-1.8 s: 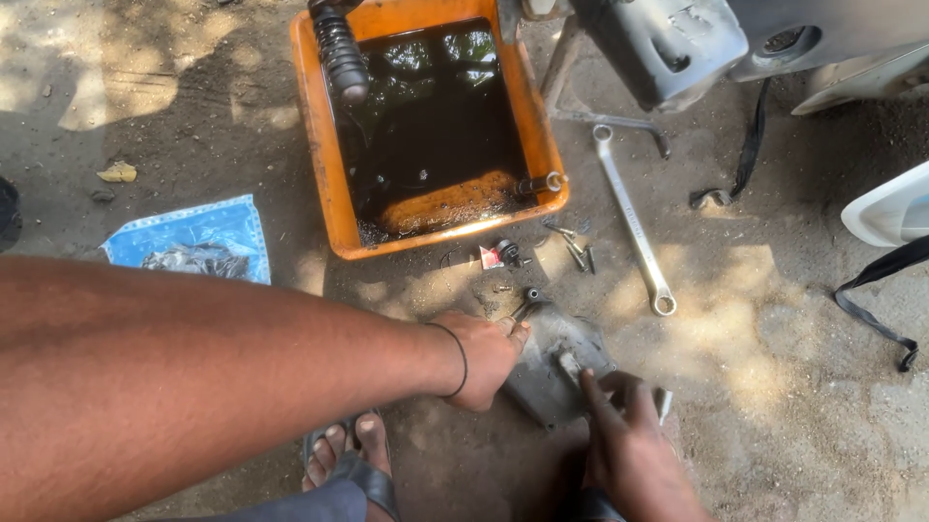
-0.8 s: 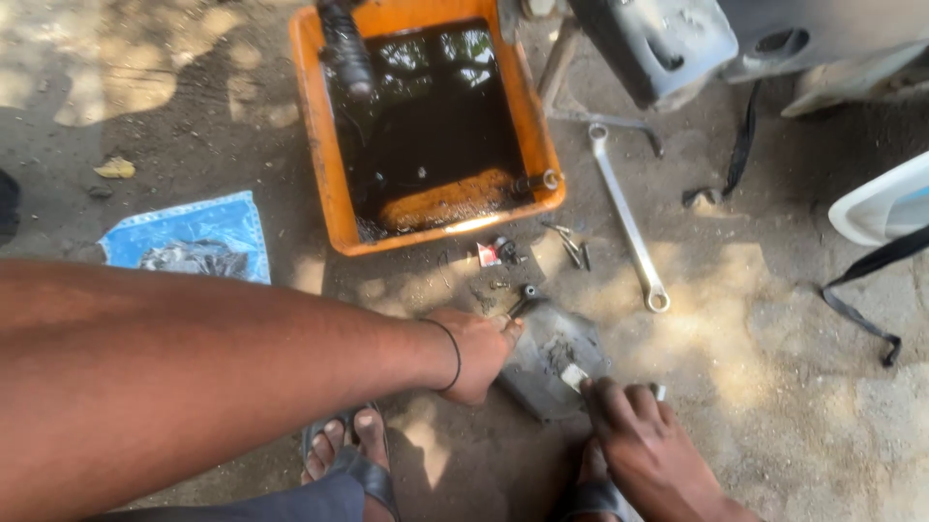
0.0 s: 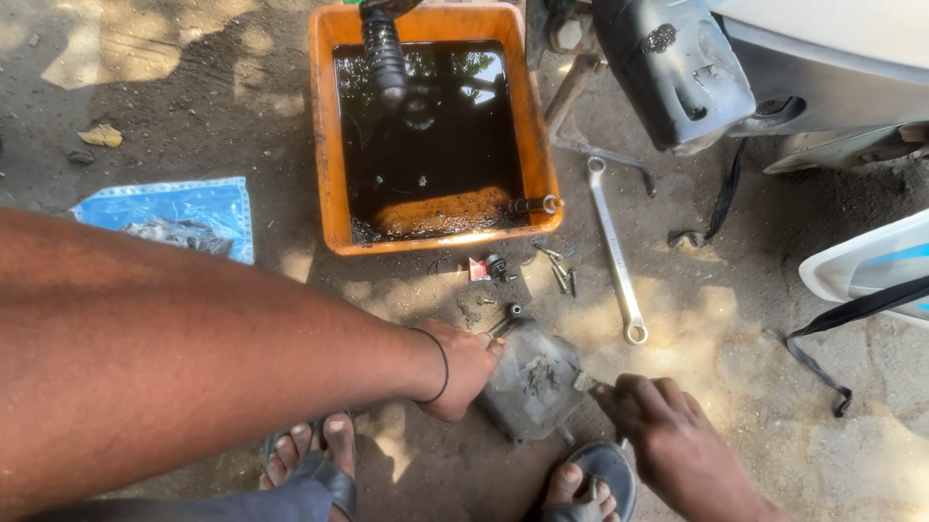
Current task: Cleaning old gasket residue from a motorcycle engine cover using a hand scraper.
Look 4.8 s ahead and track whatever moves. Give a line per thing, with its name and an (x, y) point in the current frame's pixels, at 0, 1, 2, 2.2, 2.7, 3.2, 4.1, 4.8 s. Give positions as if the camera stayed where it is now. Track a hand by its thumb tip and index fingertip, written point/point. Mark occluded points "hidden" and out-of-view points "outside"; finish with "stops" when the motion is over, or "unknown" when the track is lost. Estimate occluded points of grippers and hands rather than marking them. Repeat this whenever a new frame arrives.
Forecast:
metal hand scraper with orange handle: (588, 384) (565, 355) (542, 335) (547, 328) (550, 329) (534, 340) (580, 366) (572, 365)
left hand: (446, 396)/(497, 336) (442, 395)/(490, 332) (409, 393)/(498, 334) (407, 393)/(499, 334) (407, 394)/(500, 337) (405, 391)/(498, 338) (414, 385)/(502, 339) (414, 390)/(499, 342)
right hand: (634, 421)/(593, 390) (607, 393)/(567, 355) (571, 351)/(530, 346) (580, 339)/(535, 344) (583, 340)/(538, 342) (577, 348)/(534, 347) (602, 381)/(577, 372) (594, 378)/(584, 370)

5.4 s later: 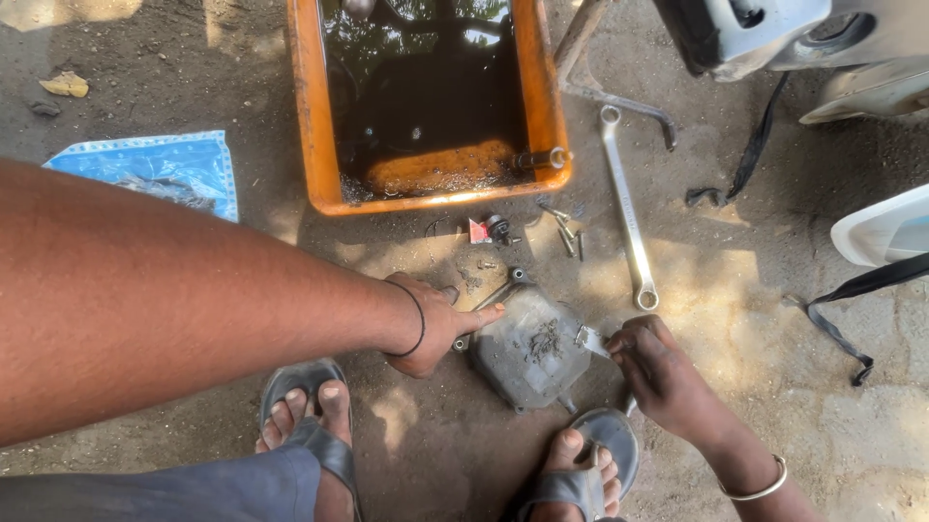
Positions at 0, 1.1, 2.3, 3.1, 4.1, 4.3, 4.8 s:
metal hand scraper with orange handle: (597, 344) (577, 350) (603, 372) (590, 346) (557, 352) (555, 350) (547, 346)
left hand: (413, 358)/(504, 310) (412, 358)/(497, 310) (411, 367)/(487, 306) (429, 365)/(468, 296) (438, 362)/(478, 294) stops
right hand: (616, 359)/(610, 353) (601, 370)/(592, 349) (635, 415)/(615, 373) (618, 361)/(589, 342) (593, 397)/(566, 353) (582, 386)/(568, 354) (570, 373)/(556, 348)

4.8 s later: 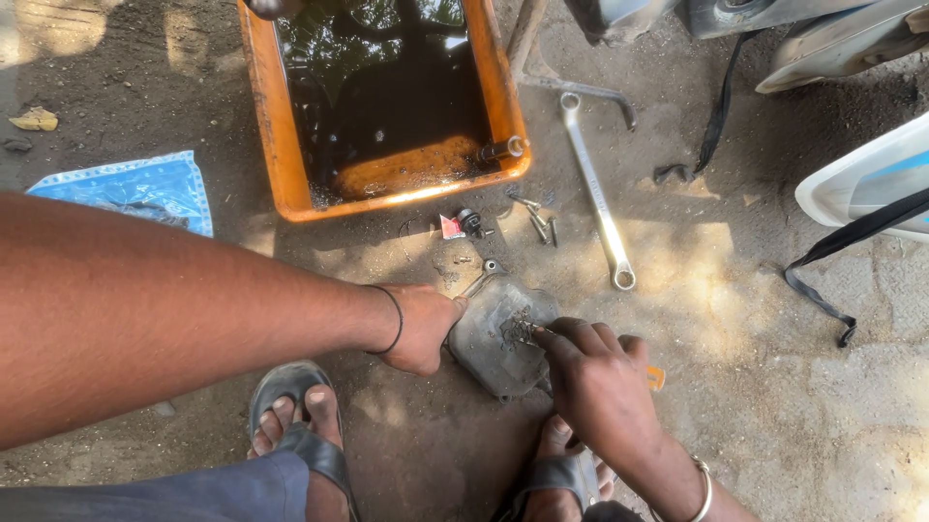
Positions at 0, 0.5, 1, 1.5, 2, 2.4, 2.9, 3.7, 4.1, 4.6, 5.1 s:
metal hand scraper with orange handle: (530, 334) (560, 343) (556, 344) (556, 340) (566, 330) (550, 317) (540, 295) (556, 290) (658, 307) stops
small red and white cardboard piece: (451, 226) (451, 226) (451, 226) (465, 233) (459, 283) (508, 301) (515, 292) (535, 274) (589, 279) (626, 282) (638, 291)
left hand: (421, 353)/(459, 294) (400, 287)/(412, 280) (427, 247)/(441, 225) (441, 236)/(449, 227) (441, 296)/(438, 288) (489, 319)/(483, 305) (504, 314)/(495, 299) (527, 281)/(517, 271) (566, 294)/(563, 276) (602, 291)/(609, 280) (619, 297)/(624, 283)
right hand: (554, 359)/(539, 335) (575, 368)/(570, 341) (571, 366)/(561, 331) (576, 370)/(564, 335) (577, 352)/(568, 319) (555, 337)/(557, 307) (556, 327)/(553, 300) (560, 326)/(563, 304) (657, 335)/(666, 320) (670, 354)/(669, 327) (662, 351)/(669, 323)

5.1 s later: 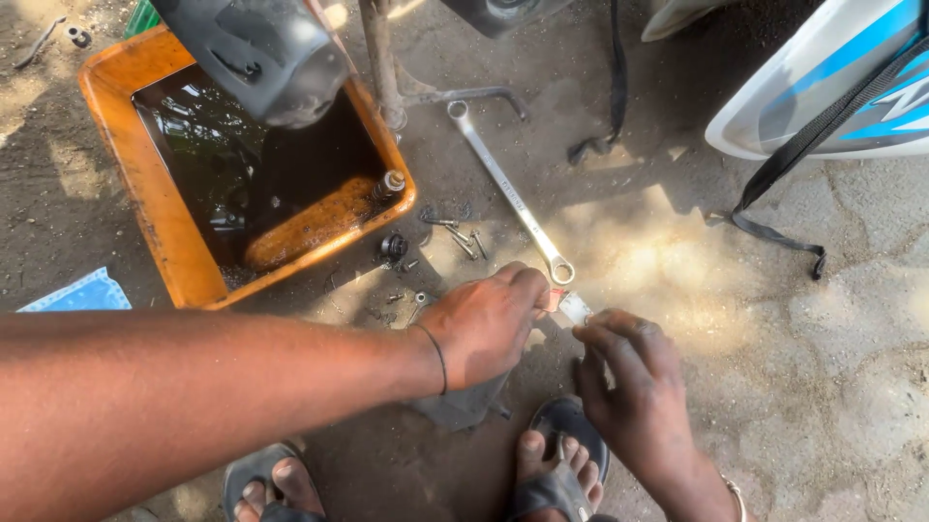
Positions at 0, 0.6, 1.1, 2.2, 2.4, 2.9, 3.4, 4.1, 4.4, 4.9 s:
metal hand scraper with orange handle: (578, 312) (523, 375) (477, 360) (454, 352) (487, 355) (460, 341) (426, 331) (505, 390) (477, 378) (470, 377)
small red and white cardboard piece: (553, 300) (491, 279) (398, 350) (413, 331) (406, 326) (400, 317) (401, 322) stops
left hand: (530, 314)/(534, 297) (468, 295)/(475, 281) (389, 354)/(382, 345) (374, 346)/(399, 324) (370, 343)/(389, 321) (360, 335)/(386, 309) (377, 336)/(396, 314) (370, 343)/(387, 331) stops
right hand: (587, 358)/(582, 331) (554, 417)/(540, 388) (522, 417)/(483, 375) (476, 366)/(464, 341) (498, 369)/(499, 346) (472, 363)/(464, 340) (451, 343)/(434, 329) (519, 422)/(512, 390) (498, 407)/(487, 374) (489, 405)/(478, 374)

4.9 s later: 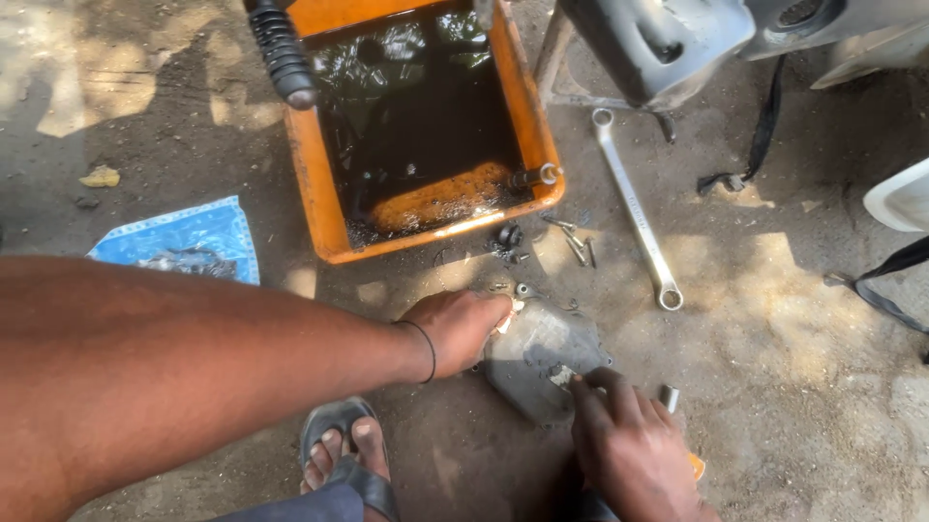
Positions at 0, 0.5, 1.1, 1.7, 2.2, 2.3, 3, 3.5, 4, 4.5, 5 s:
metal hand scraper with orange handle: (566, 378) (560, 371) (534, 340) (518, 328) (515, 323) (516, 320) (535, 319) (550, 321) (571, 405) (568, 411) (552, 405)
right hand: (582, 409)/(575, 377) (574, 407)/(573, 374) (546, 374)/(537, 343) (541, 366)/(533, 343) (551, 354)/(548, 348) (555, 354)/(555, 349) (551, 328)/(551, 322) (571, 338)/(565, 324) (602, 450)/(582, 407) (605, 483)/(575, 417) (570, 443)/(552, 411)

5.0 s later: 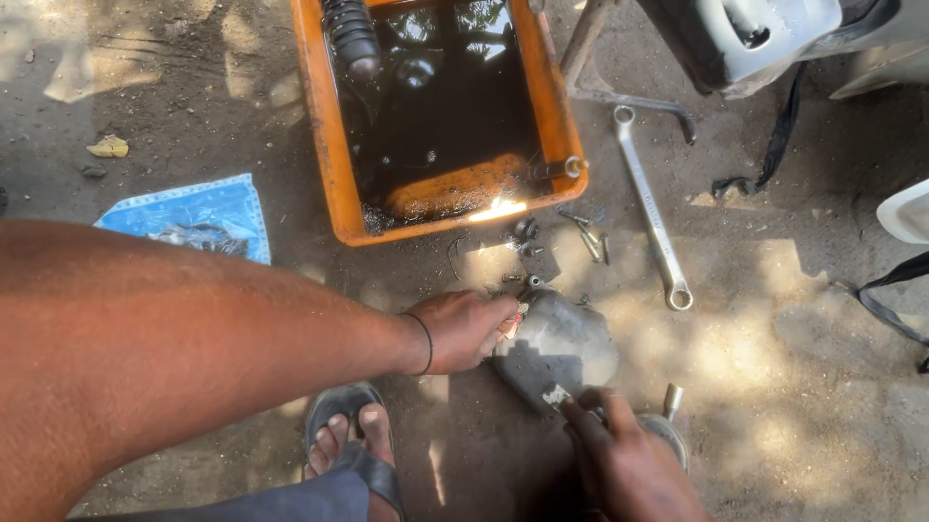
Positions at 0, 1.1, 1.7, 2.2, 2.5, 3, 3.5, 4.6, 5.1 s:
metal hand scraper with orange handle: (559, 399) (528, 349) (546, 327) (529, 308) (530, 307) (539, 306) (539, 328) (563, 378) (529, 329)
left hand: (491, 335)/(501, 323) (484, 327)/(500, 314) (497, 327)/(497, 318) (499, 320)/(495, 316) (500, 322)/(498, 314) (499, 323)/(500, 311) (510, 313)/(500, 306) (500, 326)/(493, 317) (495, 325)/(489, 315)
right hand: (576, 437)/(559, 405) (542, 381)/(536, 354) (547, 354)/(557, 317) (544, 337)/(545, 308) (553, 344)/(546, 308) (563, 337)/(554, 311) (562, 356)/(558, 330) (589, 431)/(572, 384) (558, 381)/(541, 334)

